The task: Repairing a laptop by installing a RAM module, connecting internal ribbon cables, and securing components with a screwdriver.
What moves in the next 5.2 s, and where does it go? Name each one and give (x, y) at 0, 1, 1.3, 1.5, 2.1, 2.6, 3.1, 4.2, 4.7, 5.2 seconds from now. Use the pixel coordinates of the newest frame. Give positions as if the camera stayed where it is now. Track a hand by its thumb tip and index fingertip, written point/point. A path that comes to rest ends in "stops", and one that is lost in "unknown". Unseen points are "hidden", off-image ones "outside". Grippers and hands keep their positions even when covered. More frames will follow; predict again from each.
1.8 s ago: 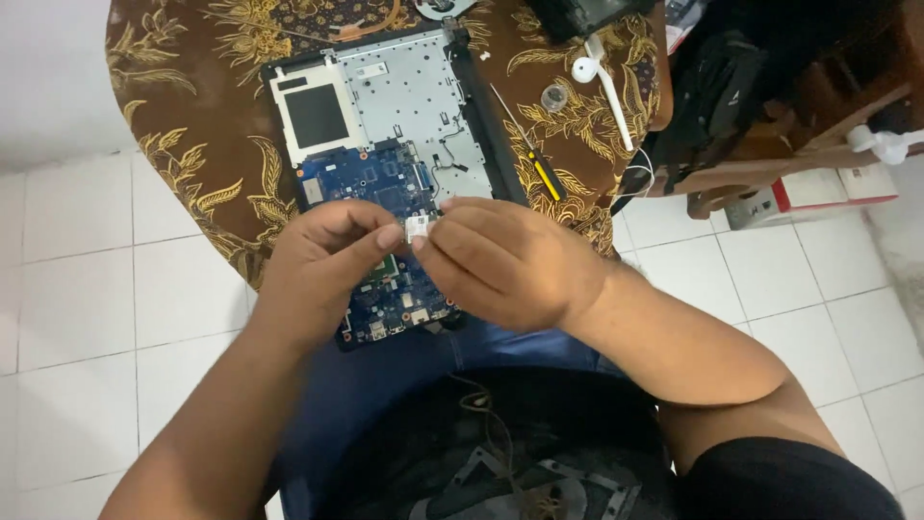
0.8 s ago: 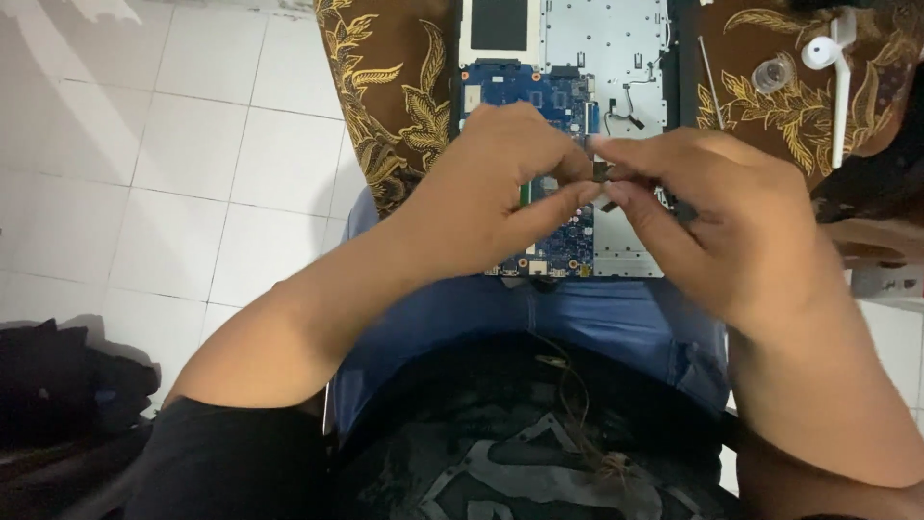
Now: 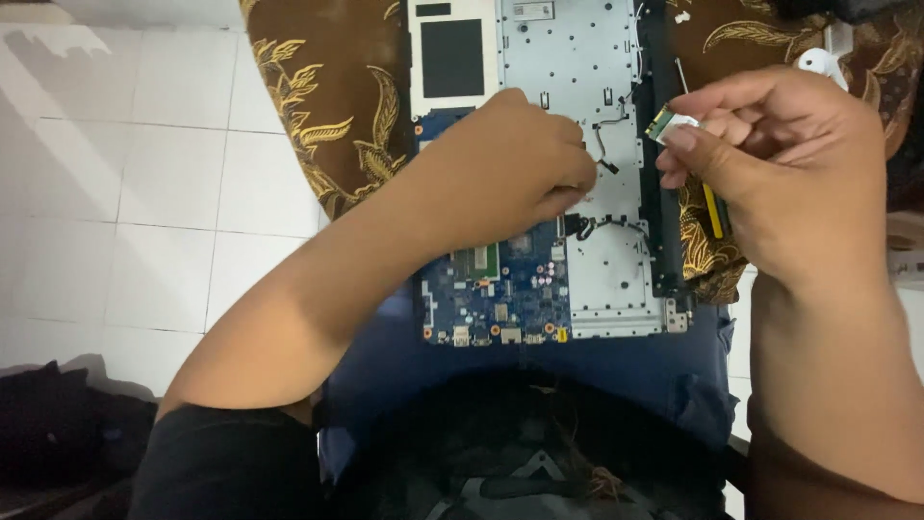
small green Wi-Fi card with white label: (671, 127) (623, 144) (594, 178) (599, 172) (573, 199) (569, 200) (568, 200) (570, 186) stops
left hand: (581, 189)/(562, 202) (534, 149)/(529, 146) (531, 157)/(522, 160) (527, 153)/(519, 155) (526, 166)/(514, 157) (527, 160)/(519, 156) (528, 157)/(521, 155) (541, 162)/(543, 158) (558, 197)/(550, 184) (554, 205)/(560, 186)
right hand: (663, 127)/(677, 107) (622, 166)/(629, 128) (607, 202)/(596, 154) (619, 181)/(606, 147) (588, 211)/(583, 183) (579, 216)/(578, 186) (579, 214)/(576, 188) (688, 196)/(698, 141) outside (858, 77)/(838, 60)

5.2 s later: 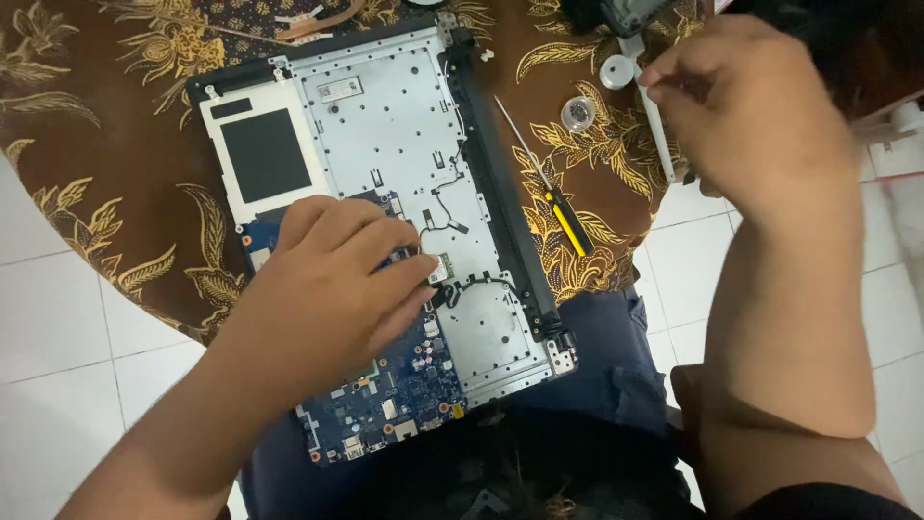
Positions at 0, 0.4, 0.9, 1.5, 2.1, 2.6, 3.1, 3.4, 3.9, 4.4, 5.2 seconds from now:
yellow and black screwdriver: (549, 186) (549, 186) (549, 186) (549, 186) (549, 186) (549, 186) (549, 186) (553, 185) (671, 129) (609, 199) (569, 218)
tiny screw: hidden hidden hidden hidden (456, 303) hidden hidden hidden hidden (302, 225) (301, 232)
left hand: (429, 293)/(429, 272) (426, 294)/(429, 272) (423, 289)/(421, 277) (431, 294)/(421, 277) (437, 323)/(450, 311) (439, 348)/(449, 339) (401, 295)/(403, 307) (350, 247)/(357, 269) (287, 230)/(317, 243) (265, 221)/(304, 224) (272, 232)/(304, 240)
right hand: (670, 92)/(649, 79) (641, 80)/(621, 64) (608, 65)/(613, 70) (614, 83)/(611, 95) (471, 301)/(480, 297) (457, 333)/(475, 344) (504, 234)/(533, 200) (545, 201)/(593, 220) (669, 157)/(648, 159) (612, 229)/(623, 177) (574, 255)/(591, 201)

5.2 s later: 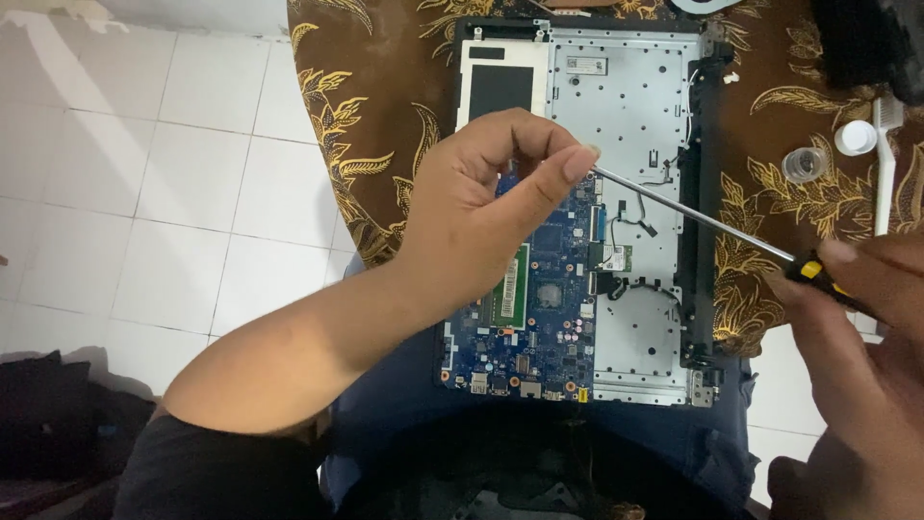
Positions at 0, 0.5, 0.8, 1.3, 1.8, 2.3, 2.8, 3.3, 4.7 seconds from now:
yellow and black screwdriver: (787, 257) (807, 233) (847, 222) (891, 206) (838, 241) (795, 243) (787, 246) (777, 254) hidden
tiny screw: (593, 169) (593, 176) (616, 219) (658, 217) (641, 244) (635, 255) (631, 258) (652, 254) hidden
left hand: (584, 158)/(578, 178) (594, 185)/(581, 184) (627, 234)/(610, 229) (642, 291)/(642, 209) (618, 271)/(617, 253) (616, 262)/(621, 251) (613, 262)/(616, 250) (610, 259)/(605, 247) (723, 250)/(701, 223)
right hand: (777, 295)/(828, 248) (830, 254)/(868, 232) outside/(898, 192) outside/(921, 186) (902, 236)/(866, 213) (836, 230)/(822, 212) (840, 233)/(817, 219) (836, 272)/(815, 253) unknown

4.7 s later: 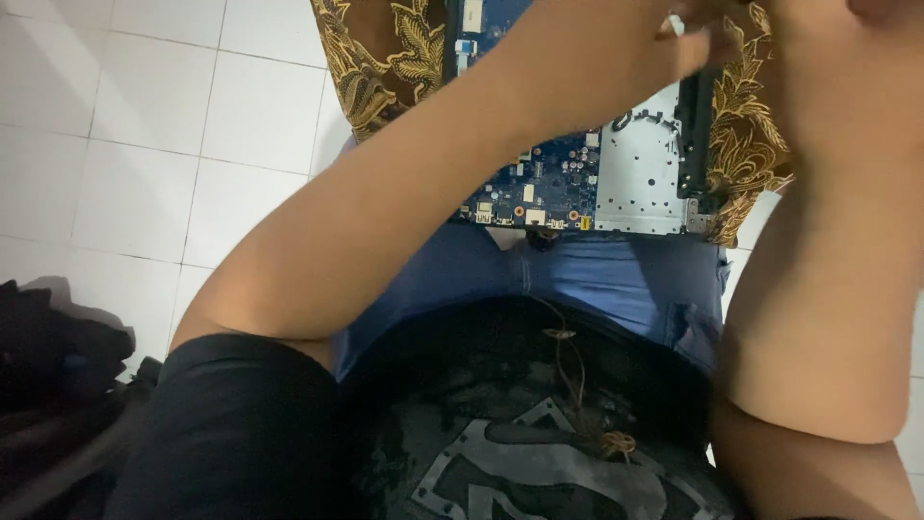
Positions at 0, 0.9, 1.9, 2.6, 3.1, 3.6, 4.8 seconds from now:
yellow and black screwdriver: hidden hidden hidden hidden (767, 20) (842, 125) (775, 67)
left hand: (728, 44)/(707, 22) (691, 22)/(700, 38) (709, 47)/(697, 28) (646, 52)/(641, 58) (629, 83)/(611, 87) (621, 72)/(614, 82) (645, 238)/(689, 204)

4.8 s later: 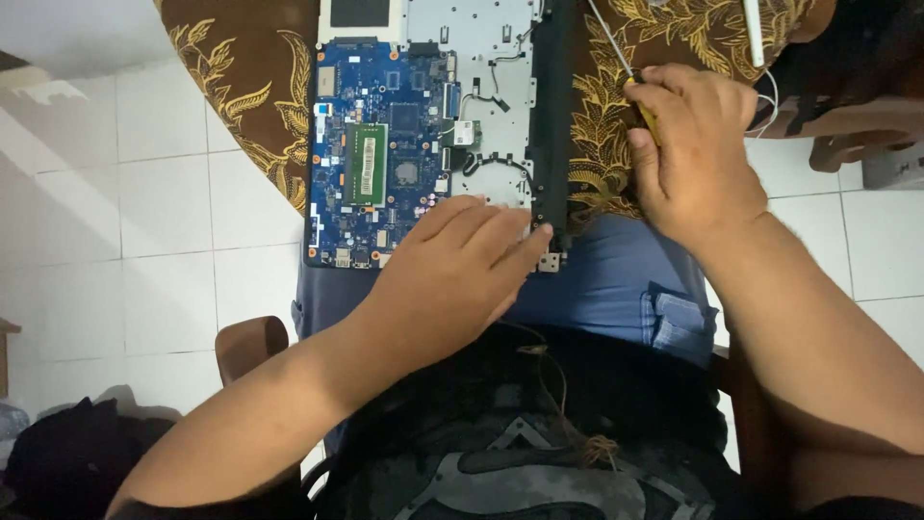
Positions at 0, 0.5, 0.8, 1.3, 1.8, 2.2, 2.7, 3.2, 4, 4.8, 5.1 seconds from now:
yellow and black screwdriver: (632, 79) (766, 68) (745, 138) (706, 265) (710, 285) (608, 247) (632, 264) (651, 279) (679, 288) (708, 309) (686, 308)
left hand: (520, 271)/(546, 233) (525, 249)/(537, 224) (519, 256)/(512, 240) (533, 262)/(504, 262) (533, 263)/(505, 258) (534, 265)/(505, 256) (534, 263)/(522, 238) (524, 256)/(522, 239) stops
right hand: (639, 130)/(629, 89) (830, 103)/(798, 64) unknown

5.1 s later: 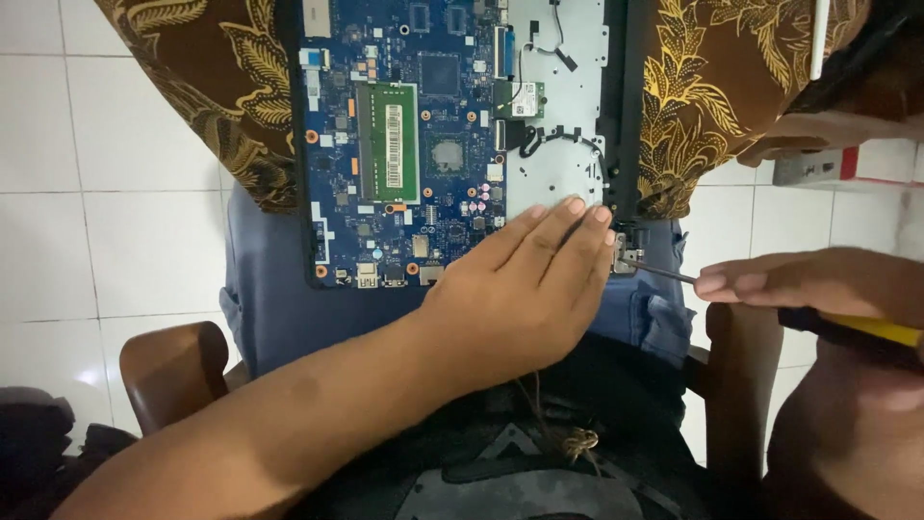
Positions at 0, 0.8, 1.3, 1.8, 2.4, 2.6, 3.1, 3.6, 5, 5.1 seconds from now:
yellow and black screwdriver: (783, 311) outside outside outside (705, 53) (703, 59) outside outside (885, 120) (859, 136)
open laptop with blue motherboard: (471, 65) (471, 65) (476, 26) outside (436, 26) (434, 29) (429, 34) (420, 23) stops
left hand: (605, 269)/(612, 243) (605, 389)/(619, 333) (373, 259)/(378, 204) outside outside outside outside (704, 228)/(695, 151) (690, 196)/(653, 148) (689, 198)/(645, 151)
right hand: (888, 383)/(734, 291) outside outside outside (646, 45)/outside (650, 44)/outside outside outside outside/(879, 119) outside/(839, 93)

